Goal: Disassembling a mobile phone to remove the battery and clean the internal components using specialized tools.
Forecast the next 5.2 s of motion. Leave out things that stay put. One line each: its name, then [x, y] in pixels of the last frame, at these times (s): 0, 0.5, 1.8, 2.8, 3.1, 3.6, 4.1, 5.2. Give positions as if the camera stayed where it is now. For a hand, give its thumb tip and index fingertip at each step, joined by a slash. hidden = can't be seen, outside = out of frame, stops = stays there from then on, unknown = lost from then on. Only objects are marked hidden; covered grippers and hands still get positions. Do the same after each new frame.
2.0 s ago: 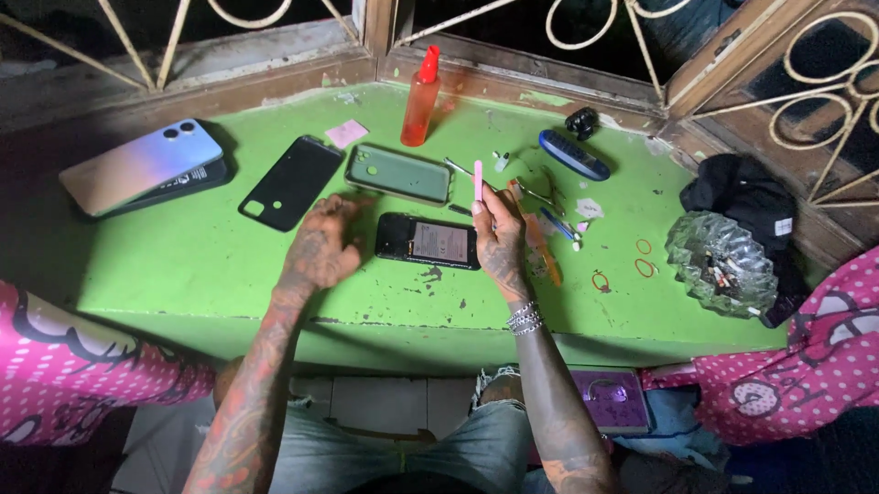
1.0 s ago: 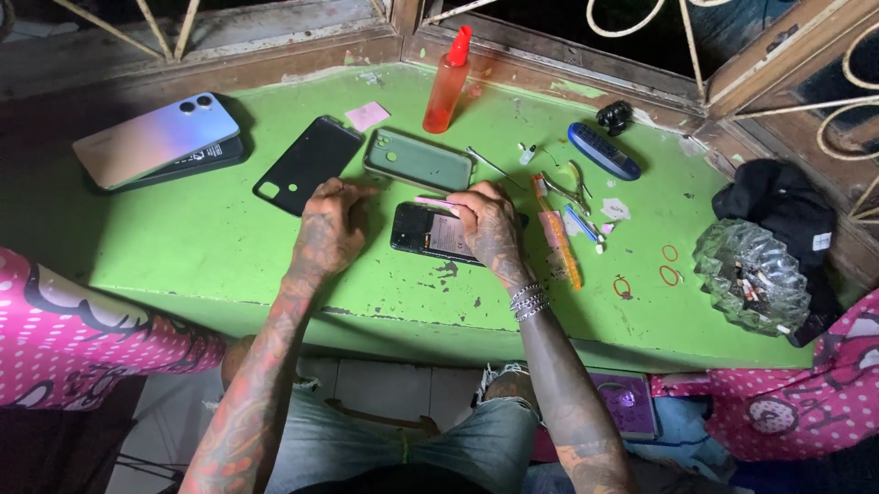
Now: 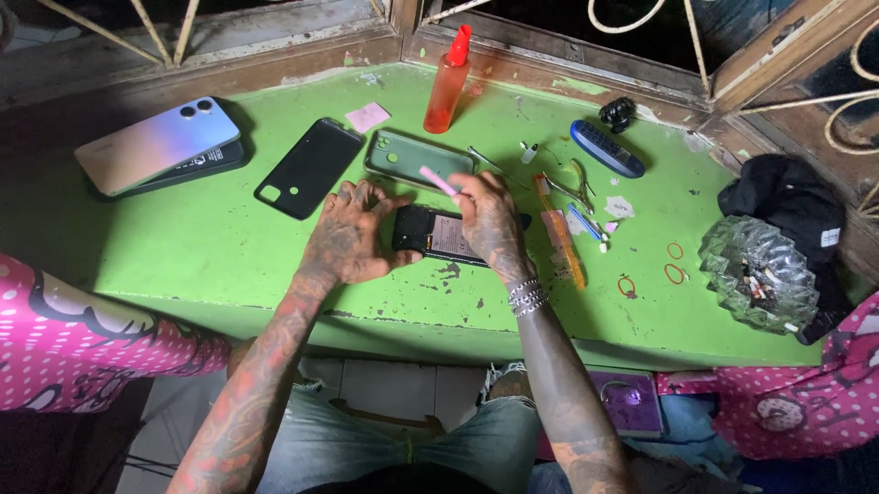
pink tweezers: [442, 184] [474, 200] [466, 205] [502, 196] [498, 169] [426, 201] stops
blue pry pick: hidden [522, 220] [522, 220] [522, 220] [522, 220] [522, 220] [522, 220] [437, 218]
right hand: [458, 198]/[451, 182] [467, 198]/[473, 193] [458, 203]/[466, 201] [489, 196]/[494, 187] [495, 186]/[495, 154] [428, 205]/[428, 208] [529, 213]/[520, 206] [437, 218]/[442, 208]

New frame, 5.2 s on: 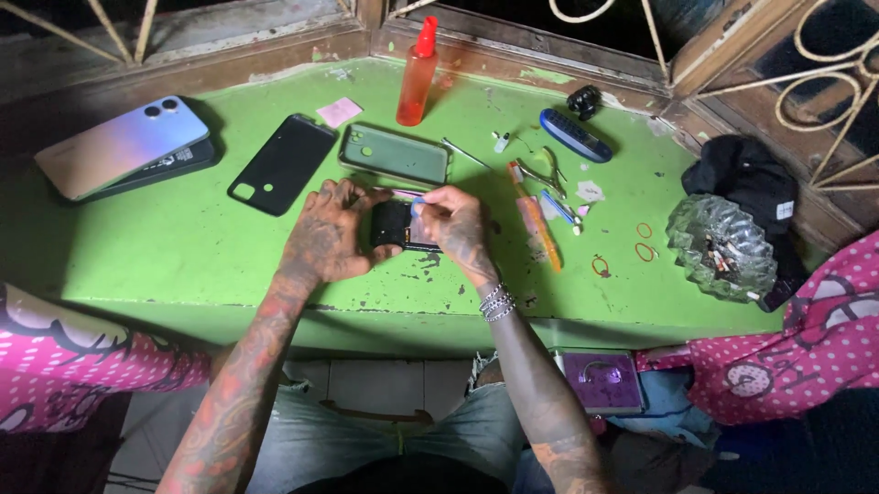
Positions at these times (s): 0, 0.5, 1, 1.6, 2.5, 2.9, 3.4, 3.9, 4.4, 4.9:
blue pry pick: [418, 207] [415, 206] [408, 214] [408, 223] [409, 240] [407, 242] [405, 243] [454, 214] [453, 232] [426, 190]
right hand: [417, 207]/[421, 198] [410, 202]/[413, 189] [407, 202]/[408, 191] [408, 214]/[408, 201] [407, 227]/[408, 216] [407, 232]/[408, 223] [404, 229]/[406, 220] [454, 213]/[461, 203] [457, 231]/[462, 231] [426, 186]/[427, 181]

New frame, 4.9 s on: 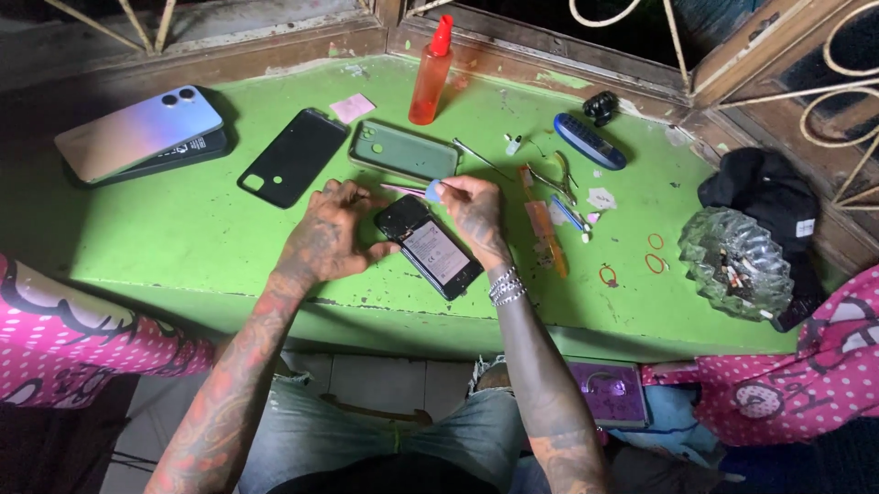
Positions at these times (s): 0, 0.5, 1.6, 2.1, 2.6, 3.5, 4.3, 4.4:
blue pry pick: [434, 191] [426, 195] [419, 192] [416, 189] [417, 189] [416, 186] [422, 175] [437, 180]
right hand: [434, 187]/[436, 181] [426, 186]/[428, 180] [419, 182]/[421, 175] [416, 180]/[417, 173] [414, 181]/[414, 173] [417, 179]/[415, 174] [426, 172]/[425, 165] [440, 176]/[441, 166]

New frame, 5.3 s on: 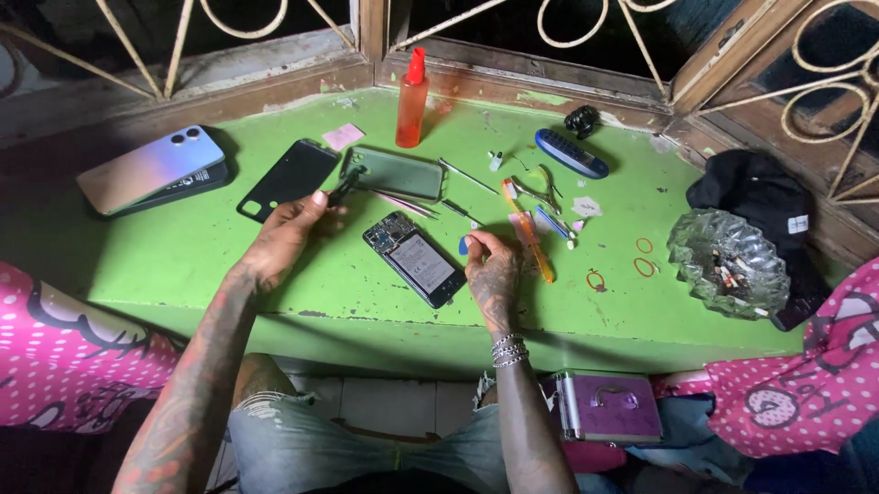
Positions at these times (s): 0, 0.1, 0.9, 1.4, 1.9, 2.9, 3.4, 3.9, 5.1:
small black motherboard cover: [346, 184] [334, 184] [334, 189] [354, 195] [353, 229] [335, 241] [348, 246] stops
orange toothbrush: [529, 231] [529, 231] [529, 231] [529, 231] [529, 231] [529, 231] [520, 210] [464, 206] [468, 211]
red spray bottle: [411, 100] [411, 100] [411, 100] [411, 100] [411, 100] [411, 100] [411, 100] [411, 100] [429, 178]
left hand: [324, 192]/[343, 207] [307, 187]/[335, 213] [309, 200]/[350, 219] [337, 210]/[376, 223] [349, 216]/[349, 205] [311, 234]/[313, 221] [330, 235]/[326, 224] [327, 240]/[328, 219] [416, 202]/[437, 176]
right hand: [465, 241]/[465, 235] [462, 243]/[464, 238] [368, 210]/[370, 197] [380, 193]/[379, 189] [370, 219]/[364, 211] [465, 254]/[481, 232] [522, 228]/[527, 226] [475, 226]/[475, 220] [474, 224]/[473, 216]

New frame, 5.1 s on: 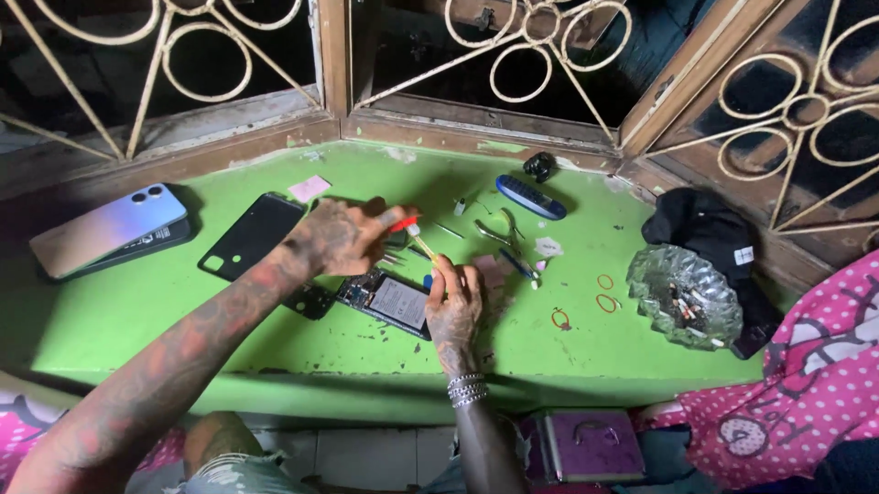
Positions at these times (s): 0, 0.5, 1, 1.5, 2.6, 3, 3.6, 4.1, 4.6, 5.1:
small black motherboard cover: [312, 301] [312, 301] [312, 301] [312, 301] [312, 301] [312, 301] [303, 297] [357, 222] [353, 243] [352, 251]
orange toothbrush: [433, 255] [432, 258] [433, 253] [440, 251] [436, 251] [432, 258] [418, 261] [417, 256] [404, 251] [396, 261]
red spray bottle: [390, 228] [397, 235] [395, 214] [365, 136] [359, 140] stops
left hand: [377, 251]/[398, 225] [381, 255]/[400, 218] [384, 242]/[402, 190] [387, 142]/[362, 118] [357, 168]/[332, 123] [297, 287]/[286, 262] [307, 316]/[308, 283] [354, 230]/[348, 213] [348, 255]/[343, 238] [349, 258]/[345, 241]
right hand: [439, 268]/[438, 261] [439, 271]/[438, 265] [444, 273]/[443, 265] [448, 268]/[446, 261] [443, 267]/[441, 262] [442, 270]/[439, 265] [430, 277]/[426, 268] [437, 268]/[429, 255] [420, 264]/[413, 256] [412, 272]/[407, 263]

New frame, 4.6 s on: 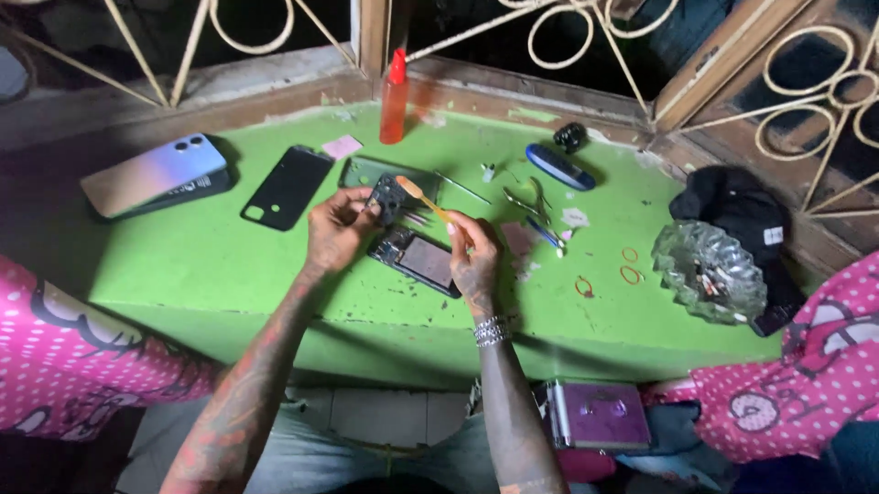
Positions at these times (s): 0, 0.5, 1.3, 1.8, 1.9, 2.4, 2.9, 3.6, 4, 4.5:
orange toothbrush: [437, 209] [428, 218] [415, 222] [434, 212] [436, 210] [411, 222] [411, 220] [434, 207] [422, 212] [422, 212]
right hand: [450, 224]/[445, 215] [442, 232]/[437, 222] [432, 233]/[427, 225] [445, 232]/[440, 224] [449, 232]/[442, 222] [432, 236]/[425, 227] [432, 234]/[425, 224] [447, 228]/[443, 218] stops

